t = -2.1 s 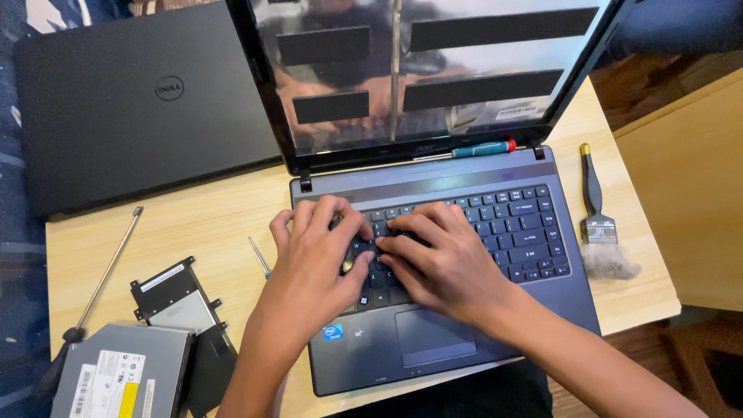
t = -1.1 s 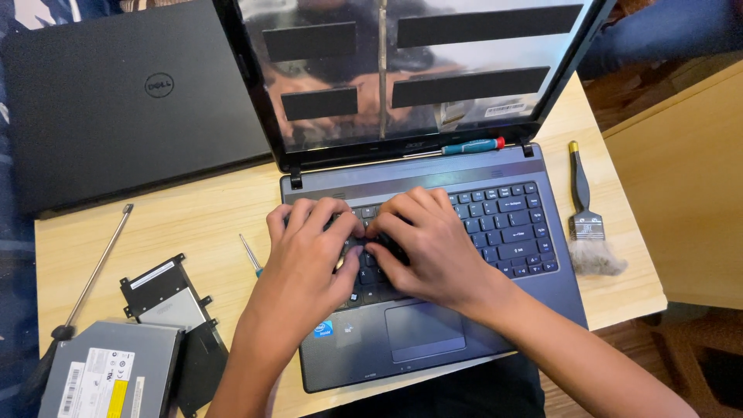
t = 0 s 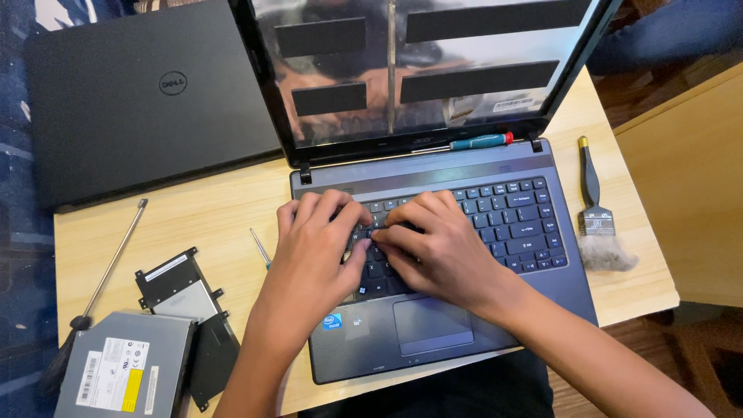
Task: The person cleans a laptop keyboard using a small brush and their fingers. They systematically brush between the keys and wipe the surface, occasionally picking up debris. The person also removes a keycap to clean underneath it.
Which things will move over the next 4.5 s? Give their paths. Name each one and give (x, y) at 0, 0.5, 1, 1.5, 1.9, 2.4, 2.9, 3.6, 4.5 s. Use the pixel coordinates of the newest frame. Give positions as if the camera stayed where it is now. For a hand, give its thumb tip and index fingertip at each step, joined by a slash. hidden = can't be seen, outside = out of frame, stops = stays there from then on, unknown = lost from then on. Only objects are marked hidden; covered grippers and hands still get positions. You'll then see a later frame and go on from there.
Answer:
left hand: (363, 246)/(370, 229) (365, 245)/(370, 224) (365, 237)/(367, 209) (368, 240)/(369, 209) (370, 242)/(370, 208) (368, 245)/(368, 209) (370, 251)/(368, 222) (357, 238)/(364, 216) (364, 241)/(364, 213)
right hand: (386, 241)/(381, 241) (385, 240)/(384, 244) (388, 244)/(382, 247) (388, 236)/(383, 241) (388, 234)/(384, 239) (388, 242)/(390, 251) (386, 247)/(391, 249) (382, 238)/(380, 240) (382, 251)/(387, 256)

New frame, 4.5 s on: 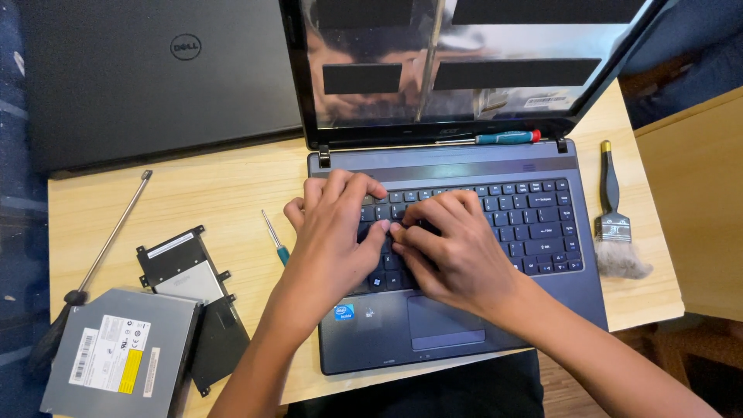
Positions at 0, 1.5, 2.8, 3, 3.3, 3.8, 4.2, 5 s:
small brush with black handle and gold tip: (613, 218) (613, 218) (613, 218) (613, 218) (613, 218) (608, 234) (607, 240) (368, 237)
small black keycap: hidden hidden hidden hidden hidden hidden (348, 224) (327, 167)
left hand: (382, 229)/(385, 201) (383, 238)/(393, 226) (375, 238)/(372, 225) (376, 233)/(369, 219) (368, 245)/(367, 221) (368, 251)/(365, 228) (357, 230)/(354, 232) (335, 165)/(343, 159)
right hand: (401, 241)/(405, 246) (408, 234)/(410, 227) (435, 202)/(434, 206) (490, 170)/(486, 171) (653, 217)/(646, 213) (605, 258)/(625, 234) (608, 261)/(626, 246) (398, 233)/(383, 236)

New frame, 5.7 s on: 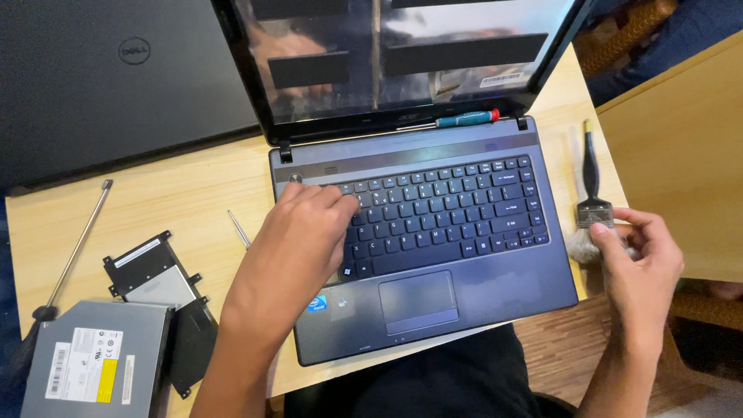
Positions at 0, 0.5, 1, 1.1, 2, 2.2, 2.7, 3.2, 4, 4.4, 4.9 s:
left hand: (326, 226)/(345, 227) (338, 229)/(350, 223) (349, 223)/(361, 220) (348, 224)/(358, 221) (341, 218)/(339, 199) (346, 218)/(340, 198) (347, 217)/(341, 197) (342, 211)/(339, 197) (352, 210)/(341, 193) (352, 213)/(342, 194) (345, 220)/(349, 193)
right hand: (597, 228)/(611, 214) (596, 209)/(608, 186) (629, 165)/(655, 130) (546, 193)/(553, 158) (368, 245)/(353, 223) (369, 244)/(358, 221) (369, 239)/(358, 218) (364, 240)/(353, 219) (370, 239)/(354, 221) (370, 235)/(352, 221) (366, 235)/(369, 239)

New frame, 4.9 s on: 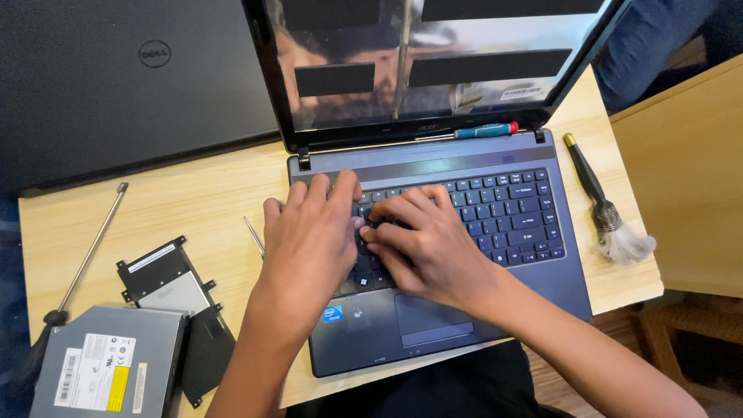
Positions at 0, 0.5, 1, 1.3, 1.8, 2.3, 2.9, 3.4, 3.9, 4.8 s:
right hand: (372, 242)/(374, 245) (380, 235)/(370, 232) (381, 235)/(367, 236) (380, 235)/(366, 234) (377, 244)/(376, 250) (376, 240)/(372, 241) (376, 242)/(374, 243) (382, 233)/(372, 235) (387, 225)/(384, 227) (377, 241)/(373, 234)

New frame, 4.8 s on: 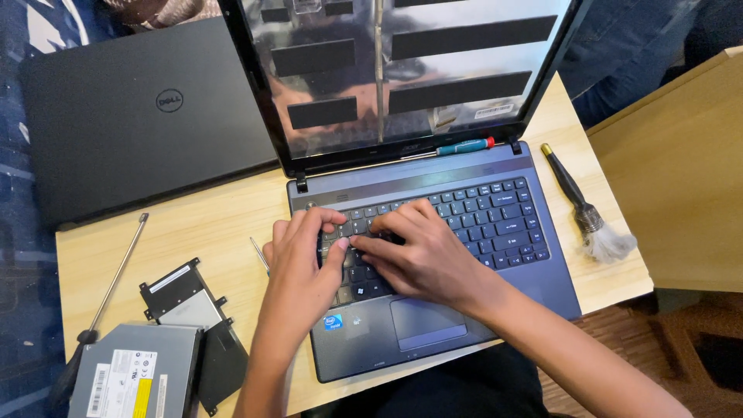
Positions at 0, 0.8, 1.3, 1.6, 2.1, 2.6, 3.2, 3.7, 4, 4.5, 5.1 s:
left hand: (345, 247)/(347, 225) (350, 253)/(354, 226) (354, 251)/(354, 229) (352, 254)/(355, 230) (354, 256)/(354, 230) (352, 253)/(352, 232) (350, 245)/(348, 227) (344, 255)/(351, 236) (325, 259)/(328, 245) (321, 277)/(318, 249) (321, 270)/(317, 249)
right hand: (364, 253)/(360, 247) (365, 259)/(371, 263) (369, 251)/(366, 254) (374, 248)/(366, 253) (375, 248)/(368, 252) (371, 249)/(367, 254) (366, 241)/(366, 246) (369, 239)/(365, 245) (388, 219)/(383, 223) (419, 203)/(413, 205) (448, 189)/(445, 191)

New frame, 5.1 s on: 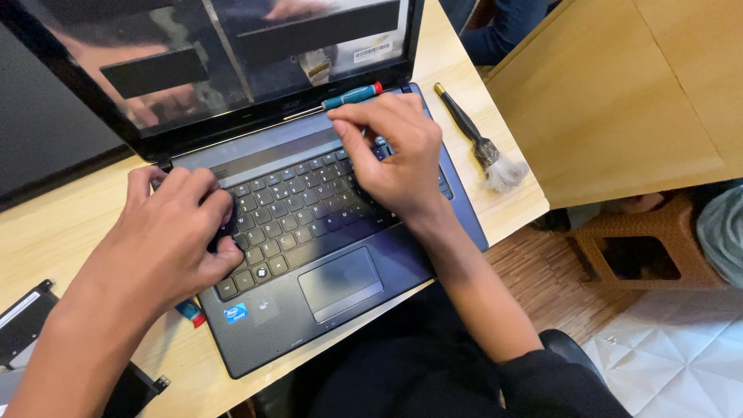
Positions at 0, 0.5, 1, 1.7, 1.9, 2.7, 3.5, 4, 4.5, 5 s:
small brush with black handle and gold tip: (482, 144) (482, 144) (482, 144) (482, 144) (482, 144) (484, 161) (248, 235) (396, 150) (468, 171) (468, 171)
small black keycap: hidden hidden hidden hidden hidden (160, 169) (148, 181) (215, 231) (219, 243) (215, 241)
left hand: (223, 240)/(214, 219) (227, 239)/(219, 226) (229, 223)/(218, 198) (229, 236)/(230, 206) (230, 234)/(231, 221) (160, 174)/(169, 157) (153, 182)/(152, 169) (222, 241)/(218, 224) (218, 265)/(224, 231) (212, 255)/(203, 234)
right hand: (336, 118)/(333, 120) (408, 105)/(400, 102) (371, 121)/(365, 122) (363, 127)/(357, 128) (365, 130)/(359, 130) (486, 188)/(498, 164) (246, 246)/(220, 240) (381, 175)/(383, 145) (485, 171)/(484, 142) (252, 276)/(231, 230)

